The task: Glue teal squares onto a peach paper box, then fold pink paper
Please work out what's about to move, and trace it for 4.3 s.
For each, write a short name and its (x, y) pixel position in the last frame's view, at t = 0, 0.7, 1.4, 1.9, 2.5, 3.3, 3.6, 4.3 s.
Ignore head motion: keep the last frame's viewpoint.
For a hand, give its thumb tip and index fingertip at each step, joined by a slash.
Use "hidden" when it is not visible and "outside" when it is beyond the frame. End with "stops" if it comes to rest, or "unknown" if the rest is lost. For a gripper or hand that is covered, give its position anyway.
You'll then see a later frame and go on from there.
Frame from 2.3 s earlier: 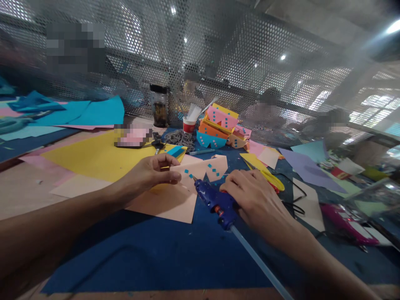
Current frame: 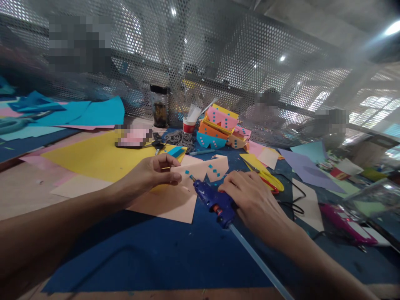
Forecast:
right hand: (234, 193)/(224, 196) (232, 195)/(222, 197) (232, 194)/(221, 197) (234, 194)/(222, 196) (232, 194)/(221, 195) (228, 195)/(218, 196) (229, 194)/(218, 195) (227, 198)/(216, 195)

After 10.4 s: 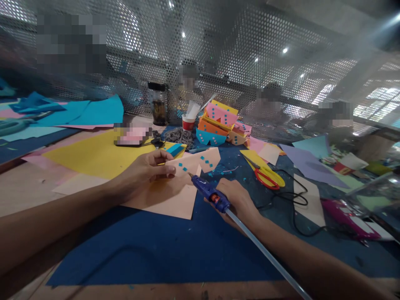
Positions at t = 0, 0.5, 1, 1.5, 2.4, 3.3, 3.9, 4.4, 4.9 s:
peach paper box with teal squares: (196, 162) (195, 161) (194, 161) (191, 156) (187, 154) (191, 155) stops
blue hot glue gun: (211, 193) (211, 193) (224, 189) (254, 176) (243, 177) (232, 179) (231, 178) (239, 178) (232, 189)
small teal paper square: (185, 169) (185, 168) (185, 169) (182, 162) (179, 159) (181, 161) stops
small teal paper square: hidden hidden hidden hidden hidden hidden hidden (215, 170) (198, 171)
right hand: (211, 197)/(217, 200) (212, 198)/(217, 200) (214, 192)/(221, 197) (236, 188)/(240, 186) (236, 188)/(237, 186) (227, 187)/(228, 183) (226, 186)/(227, 182) (231, 186)/(234, 186) (221, 197)/(229, 197)

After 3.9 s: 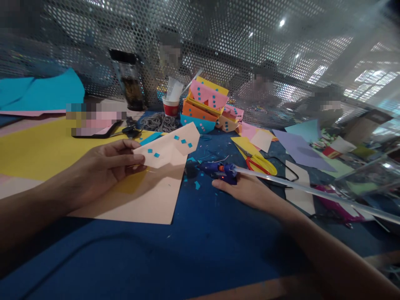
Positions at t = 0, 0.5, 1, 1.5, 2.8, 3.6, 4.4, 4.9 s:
peach paper box with teal squares: (169, 148) (169, 147) (171, 147) (170, 148) (173, 152) stops
blue hot glue gun: (220, 171) (228, 171) (217, 188) (196, 187) (195, 189) (192, 197) (231, 170) (235, 166)
small teal paper square: (157, 155) (157, 155) (158, 156) (159, 157) (161, 161) stops
small teal paper square: hidden (201, 163) (177, 167) (167, 163) stops
left hand: (145, 158)/(138, 149) (144, 157)/(137, 149) (146, 157)/(140, 149) (148, 159)/(139, 151) (148, 161)/(143, 153) (150, 162)/(144, 155) (150, 161)/(147, 151) (151, 164)/(148, 153)
right hand: (213, 181)/(216, 174) (218, 181)/(223, 179) (205, 198)/(216, 195) (193, 191)/(200, 190) (198, 194)/(197, 189) (198, 200)/(196, 196) (237, 171)/(233, 161) (235, 168)/(237, 156)

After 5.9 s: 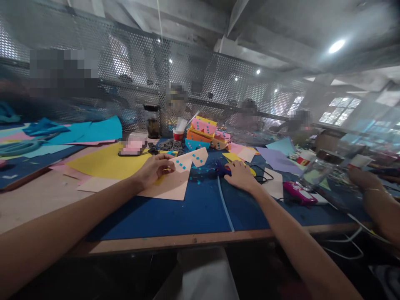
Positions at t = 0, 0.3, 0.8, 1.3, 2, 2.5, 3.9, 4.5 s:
peach paper box with teal squares: (189, 159) (195, 162) (195, 166) (195, 167) (196, 169) stops
small teal paper square: (181, 164) (183, 168) (184, 171) (184, 172) (185, 174) stops
small teal paper square: (184, 167) (187, 171) (187, 175) (187, 176) (188, 178) stops
left hand: (175, 164)/(172, 160) (177, 166)/(176, 163) (178, 167)/(176, 164) (178, 167)/(178, 164) (181, 172)/(179, 171) stops
right hand: (226, 175)/(225, 167) (218, 149)/(210, 154) (213, 151)/(207, 158) (212, 153)/(207, 156) stops

